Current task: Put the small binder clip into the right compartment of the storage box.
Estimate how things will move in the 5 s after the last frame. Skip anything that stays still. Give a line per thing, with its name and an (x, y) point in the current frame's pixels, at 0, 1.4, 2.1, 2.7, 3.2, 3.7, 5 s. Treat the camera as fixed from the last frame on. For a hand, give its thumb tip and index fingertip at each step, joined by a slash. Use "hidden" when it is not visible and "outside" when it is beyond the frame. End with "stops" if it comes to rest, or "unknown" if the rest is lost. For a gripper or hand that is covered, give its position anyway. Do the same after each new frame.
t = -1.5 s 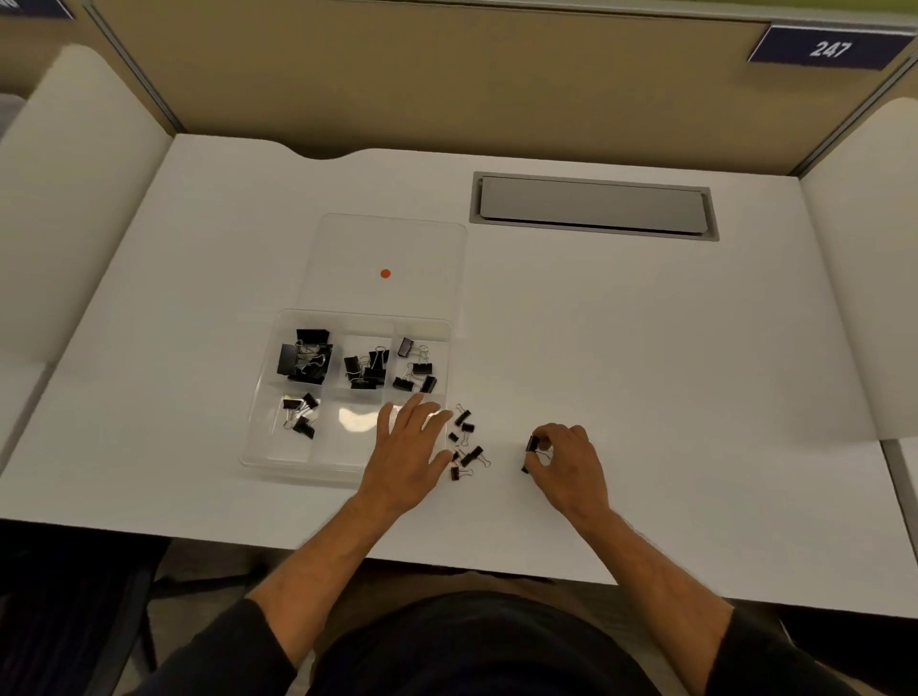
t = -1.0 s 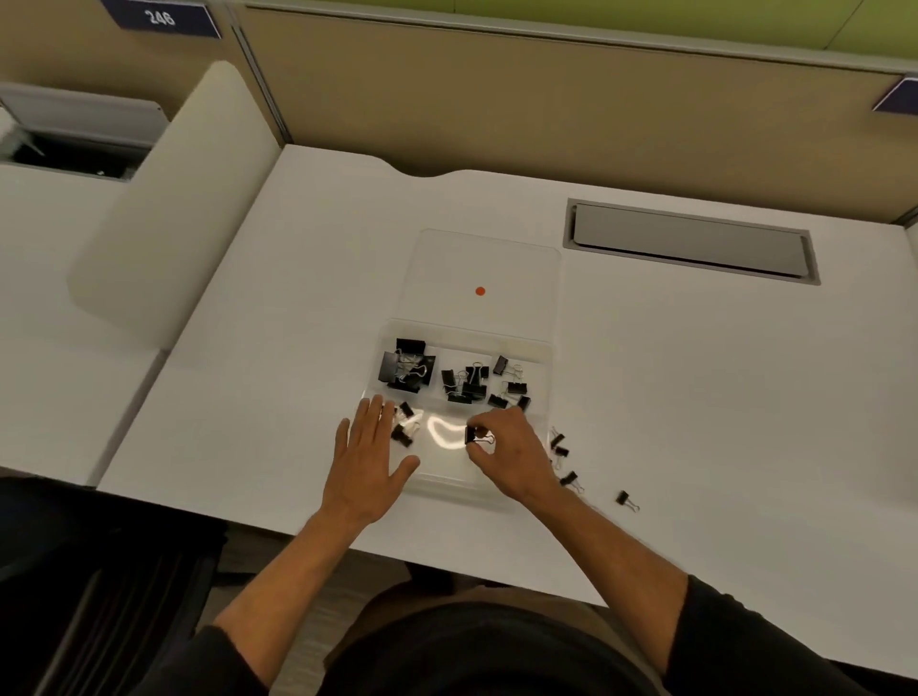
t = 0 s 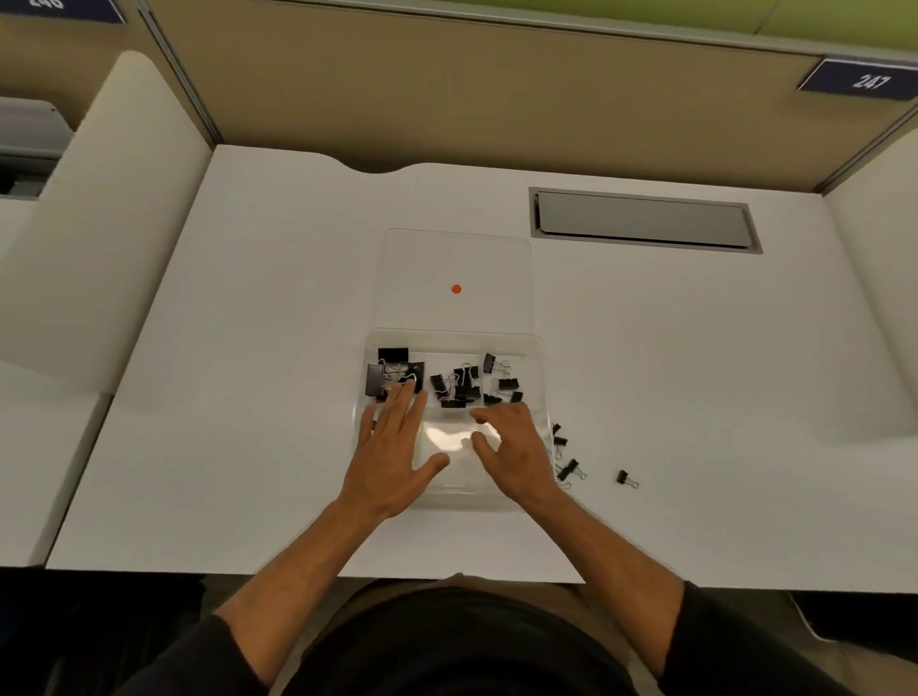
black binder clip: (564, 474) hidden (587, 464) (552, 474) (513, 454) (449, 449) (407, 456)
black binder clip: (572, 465) (572, 465) (583, 466) (578, 464) (556, 440) (518, 444) (457, 448)
left hand: (452, 452)/(427, 391) (568, 499)/(564, 481) (593, 471)/(583, 463) (565, 483)/(549, 473) (515, 463)/(507, 455) (450, 456)/(445, 451) (427, 470)/(409, 409)
right hand: (483, 433)/(481, 412) (667, 465)/(659, 448) (622, 469)/(617, 447) (596, 474)/(596, 468) (563, 450)/(564, 440) (520, 456)/(522, 444) (457, 452)/(457, 442)

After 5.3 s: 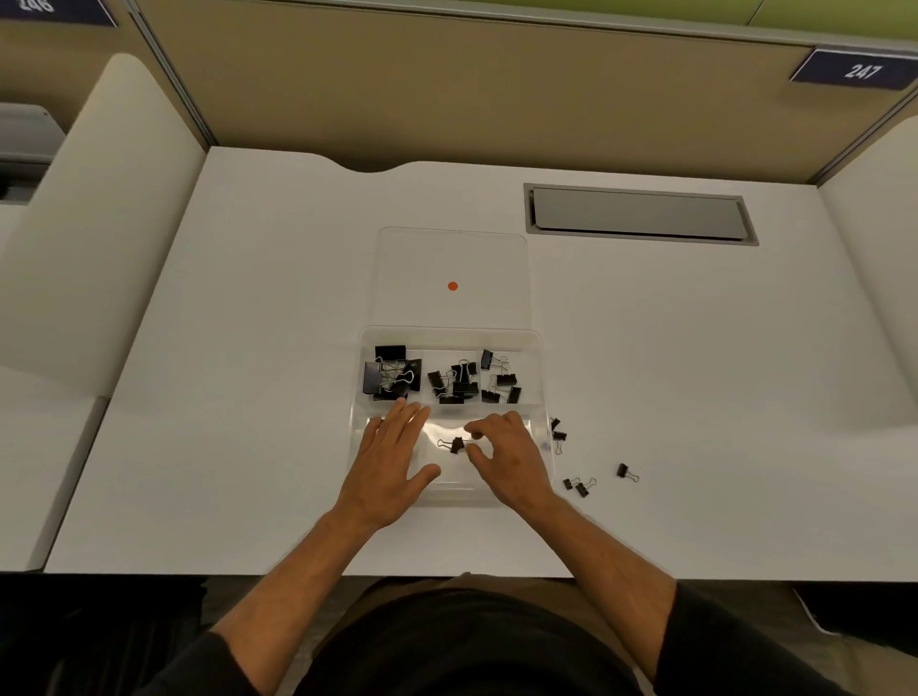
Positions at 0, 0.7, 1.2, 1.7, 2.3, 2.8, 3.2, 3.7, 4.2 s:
small black binder clip: (561, 436) (561, 436) hidden hidden (577, 449) (524, 431) (478, 437) (440, 446) (458, 461)
left hand: (438, 464)/(424, 406) (556, 453)/(558, 425) (554, 454)/(556, 447) (575, 475)/(571, 454) (571, 464)/(580, 455) (528, 439)/(539, 428) (478, 447)/(489, 433) (440, 458)/(443, 413) (442, 458)/(434, 402)
right hand: (469, 445)/(467, 428) (618, 457)/(611, 440) (688, 476)/(679, 459) (700, 473)/(688, 457) (683, 463)/(673, 447) (619, 461)/(609, 441) (577, 464)/(570, 435) (564, 476)/(565, 445) (568, 474)/(569, 444)

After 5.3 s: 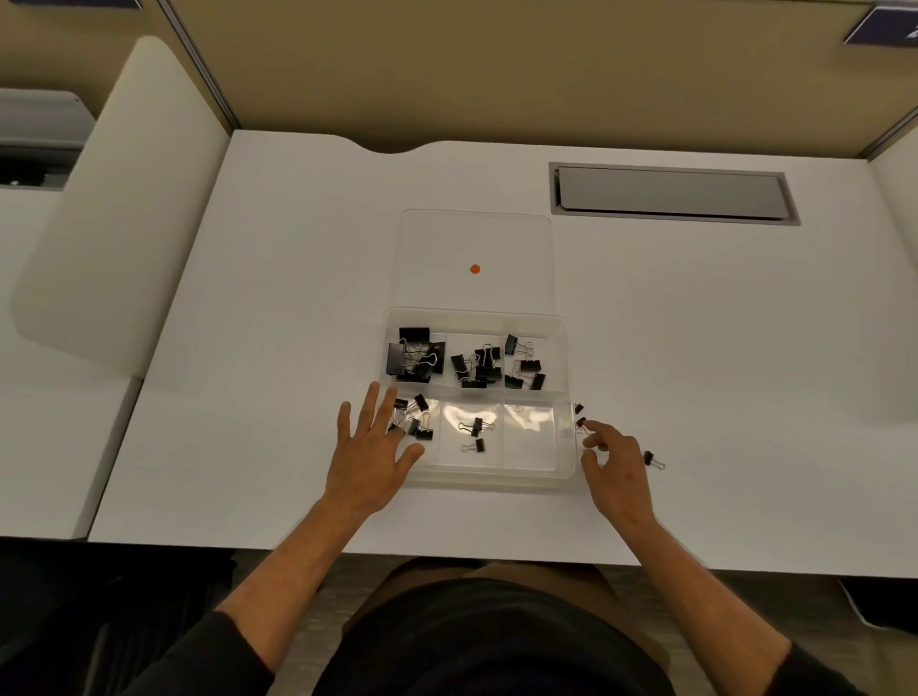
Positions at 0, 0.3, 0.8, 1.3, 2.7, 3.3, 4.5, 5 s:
black binder clip: (650, 458) (650, 458) (650, 458) (650, 458) (650, 458) hidden (577, 418) (482, 424)
small black binder clip: (605, 476) (605, 476) (605, 476) (605, 478) (480, 433) hidden hidden hidden
left hand: (418, 442)/(404, 431) (445, 438)/(433, 412) (562, 461)/(544, 408) (550, 470)/(523, 419) (462, 452)/(434, 395) (518, 453)/(497, 394) (468, 445)/(443, 389) (454, 442)/(430, 388)
right hand: (592, 452)/(590, 424) (646, 462)/(638, 431) (678, 478)/(674, 451) (617, 481)/(608, 475) (485, 440)/(484, 431) (625, 447)/(625, 427) (575, 429)/(579, 417) (487, 430)/(489, 414)

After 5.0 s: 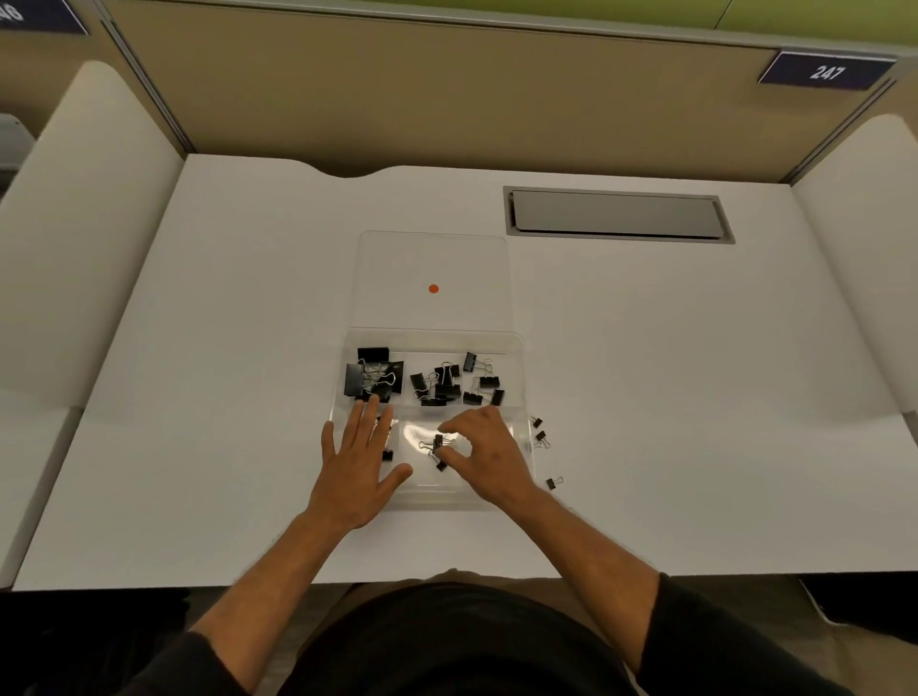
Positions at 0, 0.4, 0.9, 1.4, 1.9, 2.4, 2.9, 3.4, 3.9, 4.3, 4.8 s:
tiny black binder clip: (536, 422) (536, 422) (536, 422) (577, 442) (619, 454) (636, 448) (609, 442) (500, 439) stops
tiny black binder clip: (541, 435) (541, 435) (541, 435) (541, 435) hidden hidden hidden (450, 462) (485, 446) stops
left hand: (411, 461)/(387, 407) (453, 464)/(431, 412) (500, 486)/(472, 437) (525, 484)/(502, 440) (546, 465)/(555, 429) (532, 454)/(538, 436) (549, 458)/(553, 451) (458, 470)/(456, 458) (493, 454)/(491, 441) (502, 453)/(496, 422) (538, 467)/(527, 436)
right hand: (443, 448)/(446, 432) (548, 437)/(545, 420) (565, 440)/(542, 418) (598, 446)/(594, 449) (627, 463)/(622, 431) (644, 457)/(642, 417) (617, 449)/(622, 404) (507, 442)/(499, 393) (567, 436)/(565, 390) (568, 483)/(560, 467) (566, 478)/(562, 475)

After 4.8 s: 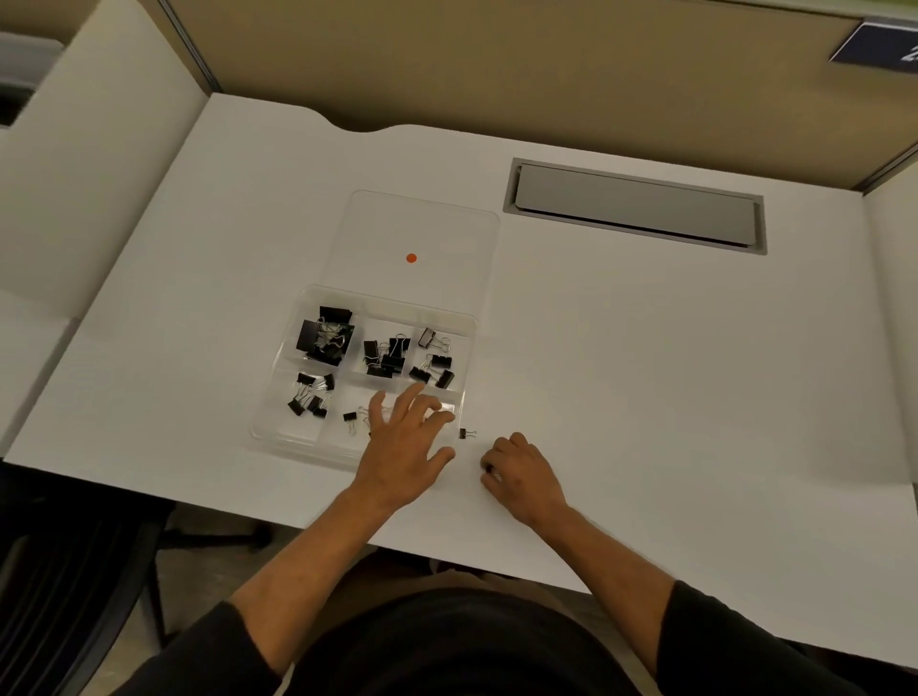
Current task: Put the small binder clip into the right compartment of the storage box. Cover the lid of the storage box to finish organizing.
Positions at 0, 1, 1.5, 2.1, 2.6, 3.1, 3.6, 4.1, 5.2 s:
tiny black binder clip: (488, 468) (520, 446) (455, 434) (419, 427) (424, 445) stops
tiny black binder clip: (463, 433) (483, 435) (432, 421) (416, 422) (403, 422) stops
clear plastic lid with orange dot: (412, 258) (412, 258) (412, 258) (412, 258) (412, 258) (412, 258) (410, 257) (397, 185) (369, 373)
left hand: (452, 455)/(450, 422) (465, 437)/(460, 433) (421, 448)/(416, 431) (356, 422)/(356, 400) (310, 358)/(309, 334) (307, 266)/(305, 256) (324, 262)/(328, 254) (293, 203)/(297, 186) (260, 382)/(265, 368)
right hand: (490, 472)/(489, 467) (511, 452)/(515, 444) (441, 439)/(451, 408) (397, 429)/(414, 389) (434, 378)/(438, 353) (497, 294)/(505, 284) (474, 289)/(494, 286) (481, 232)/(489, 217) (456, 423)/(462, 410)

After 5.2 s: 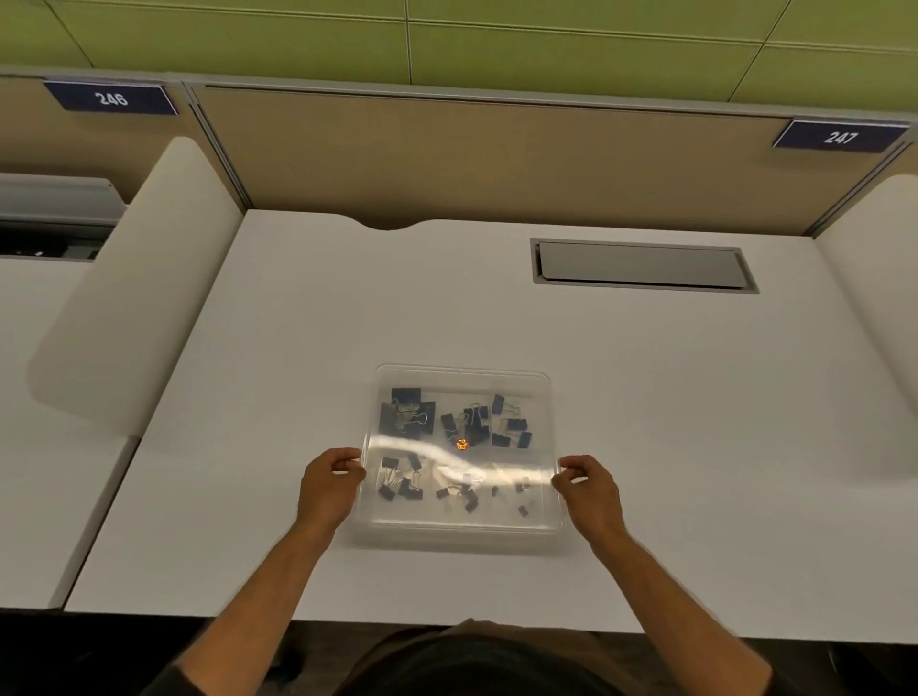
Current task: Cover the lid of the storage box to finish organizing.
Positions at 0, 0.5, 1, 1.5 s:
left hand: (358, 471)/(360, 456) (370, 389)/(369, 383) (387, 369)/(388, 371) (370, 427)/(373, 422)
right hand: (558, 481)/(561, 467) (562, 397)/(561, 391) (548, 385)/(544, 389) (558, 445)/(553, 443)

